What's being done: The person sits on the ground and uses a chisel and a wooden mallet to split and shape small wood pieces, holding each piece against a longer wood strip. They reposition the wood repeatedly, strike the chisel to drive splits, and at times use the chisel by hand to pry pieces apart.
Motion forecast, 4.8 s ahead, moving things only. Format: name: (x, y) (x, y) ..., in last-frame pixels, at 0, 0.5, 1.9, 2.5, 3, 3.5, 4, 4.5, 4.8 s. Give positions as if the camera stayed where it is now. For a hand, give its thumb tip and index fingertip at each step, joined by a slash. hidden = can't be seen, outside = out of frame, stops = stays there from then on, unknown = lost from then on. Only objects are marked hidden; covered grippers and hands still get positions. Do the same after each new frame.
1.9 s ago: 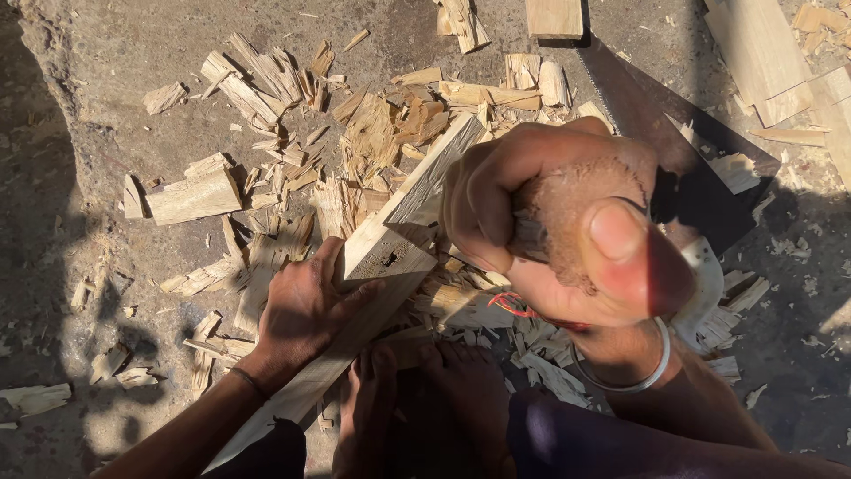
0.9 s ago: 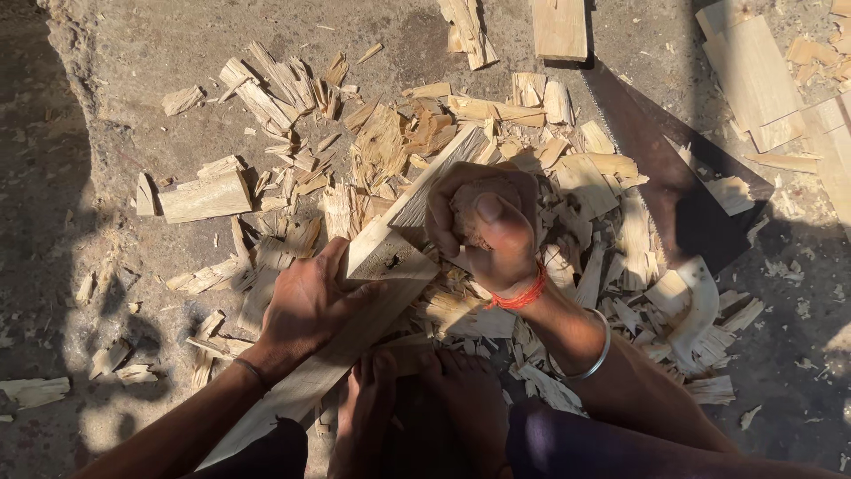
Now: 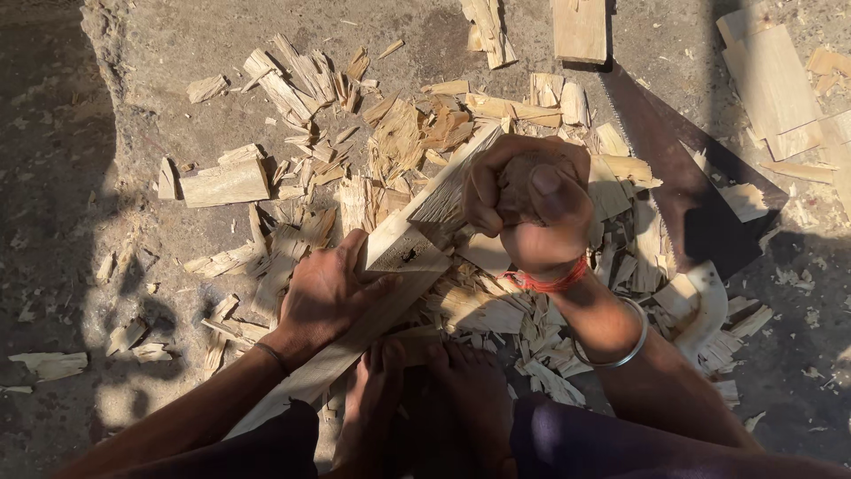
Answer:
long notched wooden plank: (375, 290) (378, 287) (398, 273) (402, 275) (399, 282) (399, 286) (402, 286) (399, 287) (382, 275)
wooden-handled chisel: (512, 197) (565, 216) (556, 168) (510, 175) (499, 173) (488, 164) (491, 169) (507, 163) (635, 141)
left hand: (398, 275)/(365, 254) (400, 281)/(368, 251) (416, 279)/(384, 252) (413, 288)/(383, 250) (408, 299)/(383, 280) (409, 301)/(384, 279) (395, 317)/(393, 280) (408, 303)/(377, 271) (372, 270)/(355, 266)
right hand: (554, 176)/(486, 191) (584, 211)/(518, 232) (638, 144)/(568, 195) (569, 124)/(516, 170) (552, 133)/(508, 173) (560, 77)/(507, 152) (569, 88)/(503, 148) (603, 76)/(533, 141) (797, 34)/(644, 104)

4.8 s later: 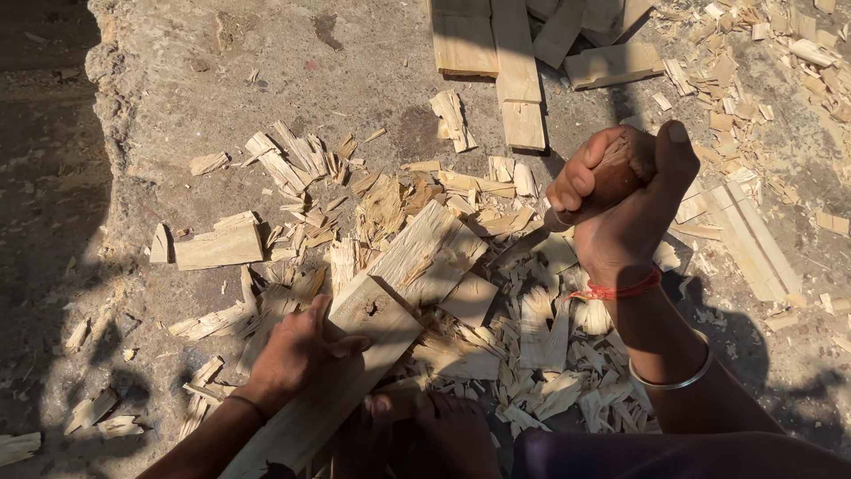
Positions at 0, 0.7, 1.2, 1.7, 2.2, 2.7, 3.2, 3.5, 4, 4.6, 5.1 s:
long notched wooden plank: (362, 333) (355, 342) (354, 343) (355, 341) (373, 341) (367, 339) (353, 332) (41, 213) hidden (78, 374) (250, 285)
wooden-handled chisel: (578, 202) (484, 243) (469, 231) (564, 233) (584, 252) (589, 259) (657, 258) (817, 201) (607, 272) (335, 224) (231, 238)
jagged wood chip: hidden (446, 251) (433, 232) (416, 79) stops
left hand: (353, 327)/(334, 325) (358, 345)/(321, 309) (358, 341)/(318, 307) (357, 342)/(321, 314) (358, 364)/(327, 336) (347, 343)/(324, 316) (339, 320)/(321, 334) (19, 175)/outside unknown
right hand: (670, 132)/(581, 176) (460, 258)/(462, 234) (438, 224)/(469, 224) (517, 191)/(529, 202) (567, 205)/(564, 217) (555, 217)/(550, 225) (585, 213)/(587, 221) (613, 184)/(634, 166) (492, 239)/(529, 211) (372, 211)/(314, 166) (284, 243)/(229, 223)

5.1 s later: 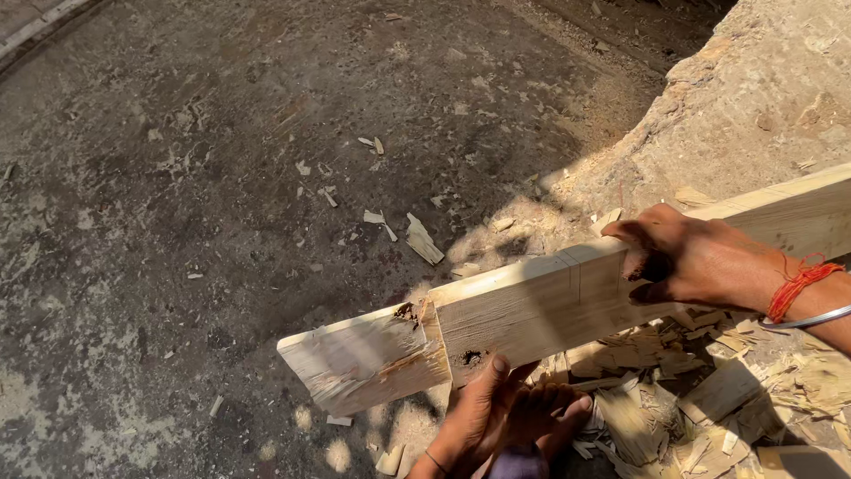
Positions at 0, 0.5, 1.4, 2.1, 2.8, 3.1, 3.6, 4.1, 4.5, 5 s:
long notched wooden plank: (585, 290) (708, 296) (735, 279) (774, 237) (800, 264) (777, 268) (760, 281) (769, 272) (724, 285) (712, 282)
wooden-handled chisel: (672, 273) outside outside outside outside outside outside outside outside outside
small flat wooden block: (804, 463) (804, 463) (804, 463) outside (671, 350) (613, 359) (617, 376) stops
left hand: (498, 357)/(520, 345) (534, 361)/(553, 342) (502, 336)/(516, 312) (543, 251)/(534, 233) (573, 304)/(563, 281) (562, 317)/(550, 302) (531, 339)/(522, 325) (540, 323)/(522, 315) (537, 340)/(527, 317) (527, 355)/(521, 340)
right hand: (648, 292)/(620, 237) (835, 311)/(784, 245) (836, 428)/outside (714, 466)/(781, 419) (580, 334)/(640, 295) (587, 362)/(625, 314) (787, 460)/outside outside outside outside/(795, 256)

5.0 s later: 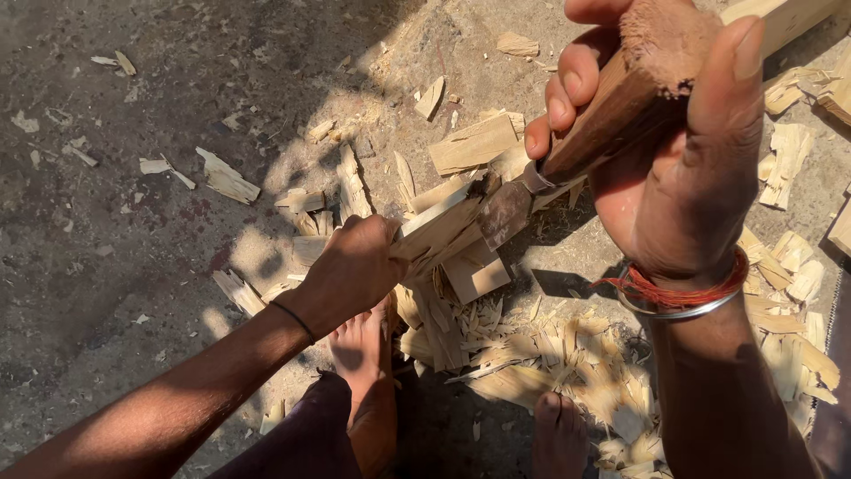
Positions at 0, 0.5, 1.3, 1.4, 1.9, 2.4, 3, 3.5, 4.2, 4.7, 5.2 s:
long notched wooden plank: (558, 140) (544, 162) (599, 115) (614, 107) (601, 118) (615, 110) (616, 107) (607, 110) (616, 105) (614, 104) (613, 98)
wooden-handled chisel: (585, 140) (611, 204) (627, 273) (629, 248) (547, 215) (527, 229) (474, 228) (578, 213) (478, 221) (479, 222) (484, 216)
left hand: (403, 267)/(398, 253) (409, 255)/(407, 238) (404, 247)/(398, 228) (404, 249)/(397, 229) (409, 252)/(409, 232) (408, 250)/(408, 228) (411, 248)/(409, 229) (409, 245)/(408, 223) (407, 249)/(404, 227) (409, 248)/(409, 221) (409, 245)/(402, 218)
right hand: (716, 104)/(591, 98) (697, 106)/(628, 86) (774, 192)/(624, 177) (771, 206)/(625, 193) (646, 236)/(584, 216) (580, 248)/(580, 210) (607, 180)/(546, 201) (721, 181)/(616, 202) (640, 176)/(553, 179) (624, 193)/(557, 180) (641, 164)/(559, 181)

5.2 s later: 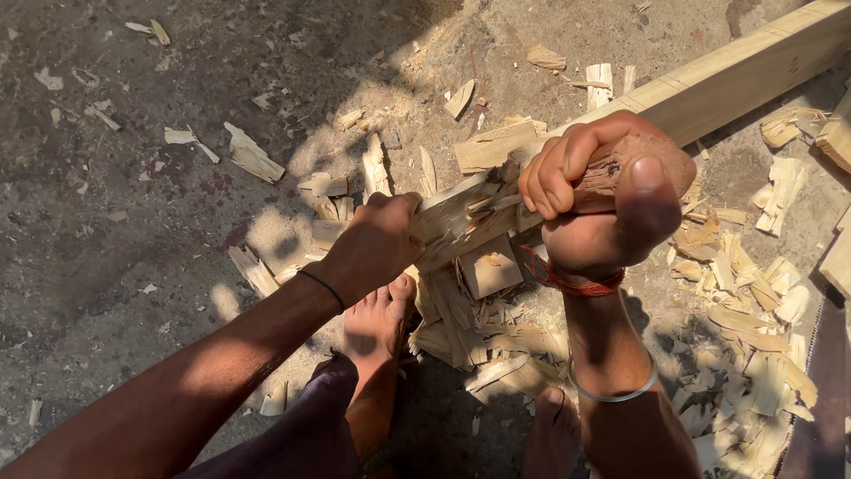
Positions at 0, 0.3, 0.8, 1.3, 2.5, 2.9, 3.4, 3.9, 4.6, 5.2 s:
long notched wooden plank: (632, 117) (629, 125) (637, 121) (635, 119) (619, 133) (631, 126) (613, 137) (647, 121) (636, 135) (638, 127)
wooden-handled chisel: (585, 184) (646, 188) (575, 191) (578, 194) (701, 172) (671, 181) (675, 182) (595, 188) (664, 196) (629, 200)
left hand: (421, 241)/(417, 214) (423, 244)/(425, 220) (424, 243)/(421, 212) (422, 244)/(420, 212) (420, 240)/(421, 215) (420, 242)/(417, 223) (424, 238)/(418, 214) (424, 243)/(421, 229) (435, 245)/(446, 214) (430, 221)/(434, 236)
right hand: (688, 166)/(596, 182) (708, 176)/(621, 187) (654, 164)/(581, 174) (684, 177)/(588, 185) (787, 165)/(661, 183) (772, 179)/(646, 192) (790, 187)/(662, 200) (693, 170)/(607, 177) (819, 199)/(702, 194) (736, 195)/(638, 198)

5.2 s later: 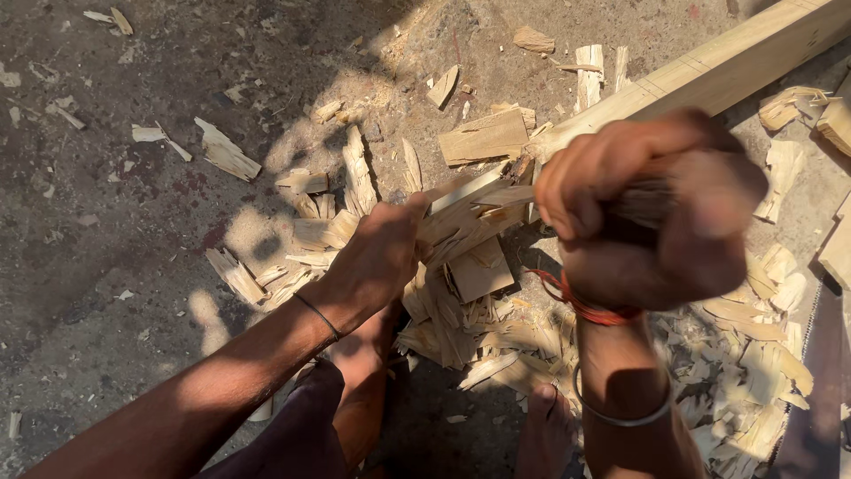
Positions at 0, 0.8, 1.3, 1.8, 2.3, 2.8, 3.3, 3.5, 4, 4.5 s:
wooden-handled chisel: (618, 200) (687, 214) (653, 217) (581, 202) (582, 181) (579, 192) (614, 184) (674, 182) (639, 189) (655, 211)
left hand: (417, 215)/(422, 230) (416, 232)/(427, 229) (420, 248)/(427, 215) (426, 235)/(427, 233) (424, 244)/(424, 223) (425, 243)/(422, 227) (425, 242)/(418, 225) (424, 245)/(421, 222) (423, 248)/(418, 223) (418, 240)/(414, 224)
right hand: (733, 195)/(628, 196) (765, 239)/(624, 213) (716, 209)/(603, 202) (633, 201)/(584, 193) (685, 163)/(588, 178) (695, 182)/(585, 188) (732, 178)/(611, 178) (669, 180)/(573, 191) (631, 182)/(559, 199) (692, 192)/(596, 179)

